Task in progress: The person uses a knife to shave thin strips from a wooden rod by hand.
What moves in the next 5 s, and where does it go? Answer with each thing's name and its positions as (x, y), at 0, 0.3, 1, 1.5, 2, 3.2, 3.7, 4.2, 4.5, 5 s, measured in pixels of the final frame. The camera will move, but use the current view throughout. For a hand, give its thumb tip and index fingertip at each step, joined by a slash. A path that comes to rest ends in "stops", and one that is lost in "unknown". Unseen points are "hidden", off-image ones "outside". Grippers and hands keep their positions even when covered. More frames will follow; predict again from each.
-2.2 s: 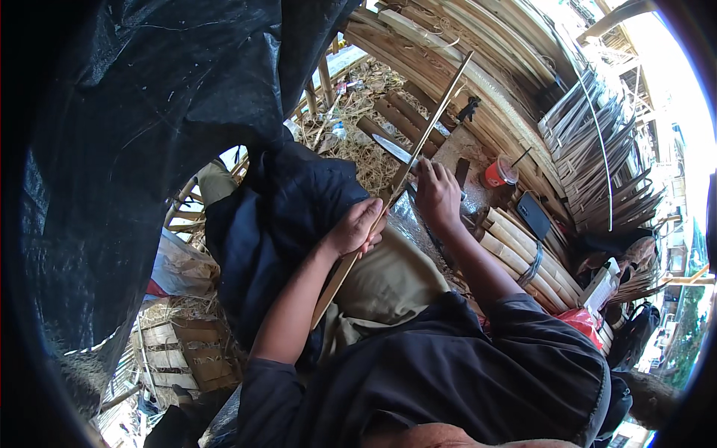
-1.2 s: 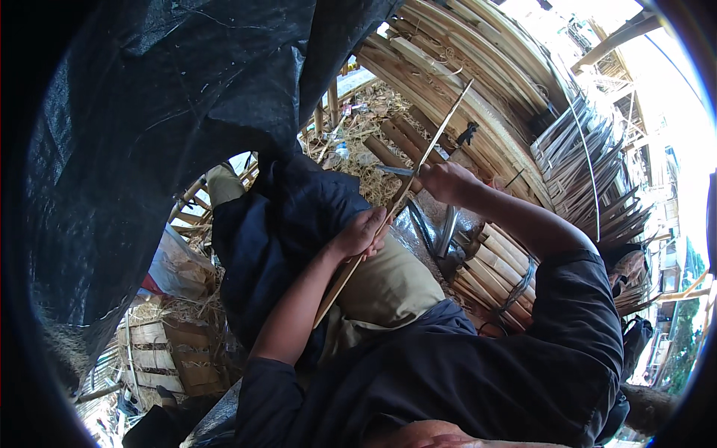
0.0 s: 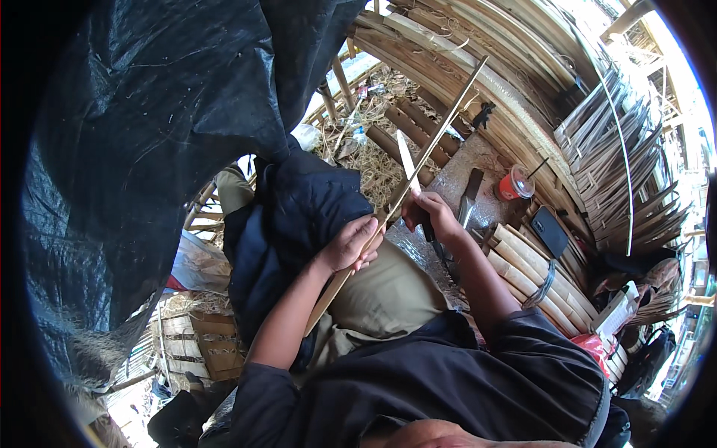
long bamboo strip: (398, 202) (398, 195) (397, 201) (397, 211) (395, 214) stops
left hand: (375, 220)/(383, 236) (372, 217)/(381, 234) (376, 217)/(386, 233) (381, 218)/(387, 235) (375, 232)/(381, 246) (364, 232)/(369, 254) (364, 229)/(372, 252) (366, 231)/(374, 252) stops
right hand: (414, 189)/(407, 211) (410, 194)/(402, 209) (413, 182)/(412, 204) (419, 184)/(421, 204) (411, 191)/(412, 211) (409, 200)/(413, 193) (407, 192)/(417, 202) (404, 193)/(407, 210) (408, 202)/(409, 206) (417, 200)/(413, 197)

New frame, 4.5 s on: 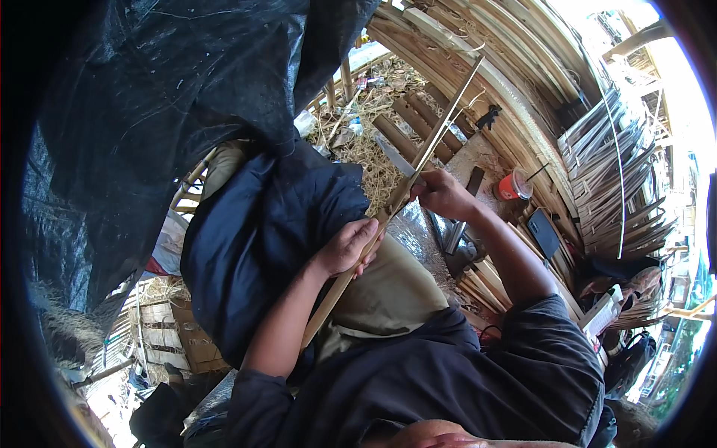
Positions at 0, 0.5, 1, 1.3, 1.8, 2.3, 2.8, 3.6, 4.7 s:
small pointed knife with black handle: (414, 179) (417, 179) (420, 177) (417, 175) (423, 178) (417, 177) (436, 201) (447, 207) (447, 207)
broad square-tipped knife with metal handle: (468, 196) (468, 196) (468, 196) (468, 196) (468, 196) (468, 196) (468, 196) (467, 198) (492, 158)
right hand: (415, 193)/(414, 198) (423, 192)/(420, 189) (428, 183)/(430, 171) (427, 184)/(429, 159) (433, 181)/(441, 169) (423, 182)/(441, 181) (434, 208)/(447, 222) (457, 207)/(460, 206) (474, 181)/(488, 157)

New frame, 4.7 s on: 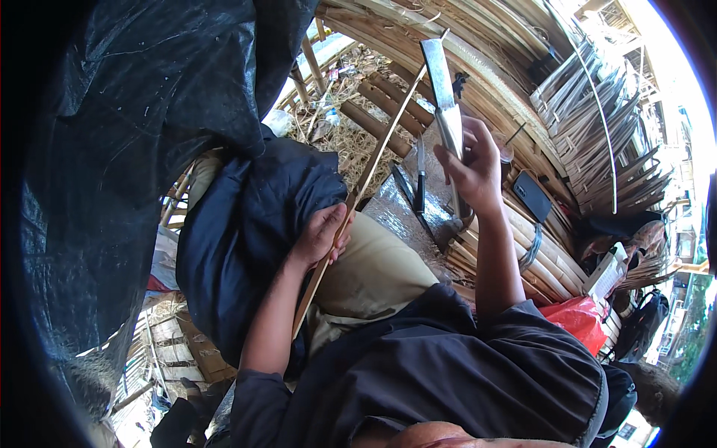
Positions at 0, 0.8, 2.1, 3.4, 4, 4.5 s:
broad square-tipped knife with metal handle: (450, 123) (441, 135) (395, 166) (394, 157) (396, 159) (381, 198)
right hand: (437, 149)/(451, 123) (447, 137)/(434, 153) (401, 162)/(416, 196) (398, 164)/(403, 163) (403, 170)/(409, 164) (388, 209)/(392, 211)

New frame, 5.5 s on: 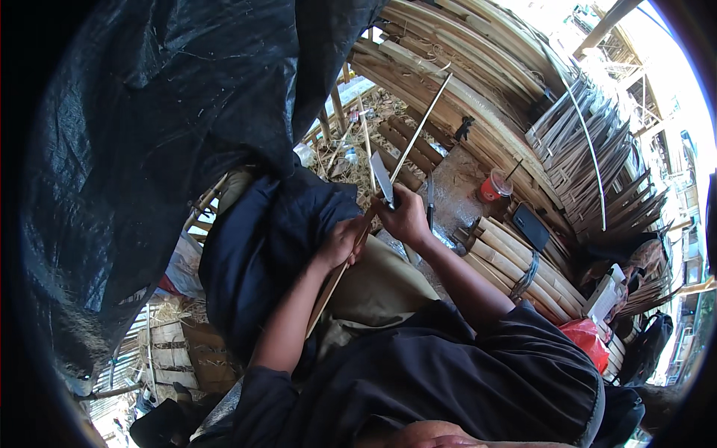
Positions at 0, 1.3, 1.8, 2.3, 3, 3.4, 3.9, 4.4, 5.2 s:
long bamboo strip: (376, 206) (380, 204) (377, 196) (394, 202) (381, 201) (378, 199) (371, 199) (364, 203) (359, 215)
broad square-tipped knife with metal handle: (390, 198) (439, 169) (423, 161) (420, 186) (423, 193) (401, 206) (405, 192) (406, 177) (404, 177)
left hand: (359, 216)/(364, 239) (361, 218)/(368, 238) (363, 201)/(372, 221) (376, 213)/(384, 233) (369, 209)/(379, 227) (363, 206)/(373, 224) (362, 206)/(372, 223) (355, 203)/(365, 218) (354, 207)/(364, 223)
right hand: (371, 203)/(382, 197) (436, 148)/(431, 155) (420, 162)/(417, 164) (424, 197)/(431, 198) (427, 202)/(432, 202) (414, 206)/(416, 204) (414, 197)/(418, 197) (412, 185)/(413, 184) (411, 174)/(418, 173)

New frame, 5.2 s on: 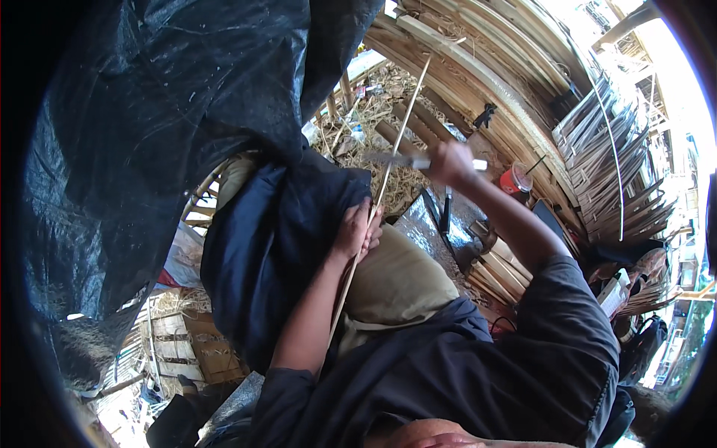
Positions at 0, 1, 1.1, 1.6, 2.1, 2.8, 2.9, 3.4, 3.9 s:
long bamboo strip: (375, 207) (366, 213) (364, 212) (360, 207) (366, 198) (359, 195) (359, 195) (367, 205) (377, 199)
broad square-tipped knife with metal handle: (421, 164) (415, 146) (406, 149) (400, 140) (400, 123) (403, 122) (398, 127) (403, 148) (393, 153)
left hand: (370, 198)/(380, 215) (363, 199)/(372, 215) (361, 198)/(370, 213) (356, 198)/(366, 214) (359, 199)/(370, 217) (352, 194)/(362, 211) (353, 193)/(363, 210) (363, 193)/(371, 209) (372, 189)/(386, 207)
right hand: (430, 160)/(436, 159) (416, 153)/(420, 150) (408, 161)/(412, 157) (405, 142)/(411, 140) (405, 128)/(407, 124) (390, 131)/(388, 135) (383, 137)/(381, 145) (382, 146)/(381, 160) (381, 171)/(385, 179)

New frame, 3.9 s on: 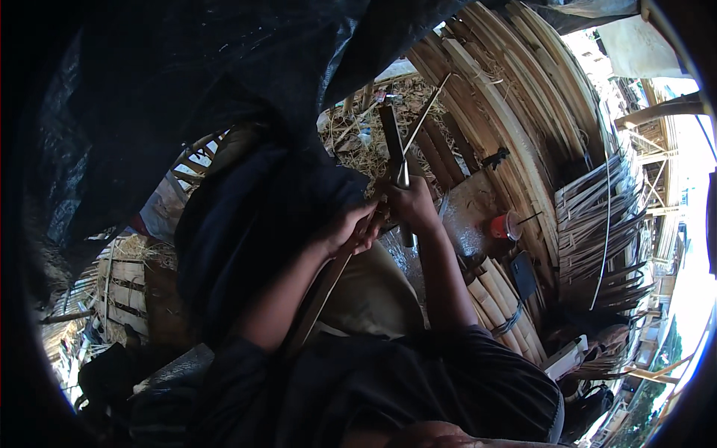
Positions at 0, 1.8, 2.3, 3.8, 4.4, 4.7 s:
long bamboo strip: (373, 209) (361, 233) (361, 240) (353, 244) (365, 213) (360, 219)
broad square-tipped knife with metal handle: (401, 170) (405, 197) (408, 197) (411, 161) (403, 146) (412, 174)
left hand: (371, 199)/(379, 220) (378, 214)/(381, 225) (381, 210)/(386, 221) (376, 207)/(377, 220) (380, 187)/(393, 204) (368, 195)/(368, 214)
right hand: (385, 184)/(386, 192) (410, 205)/(413, 201) (416, 205)/(420, 204) (392, 159)/(402, 174) (391, 156)/(409, 168) (400, 181)/(420, 180)

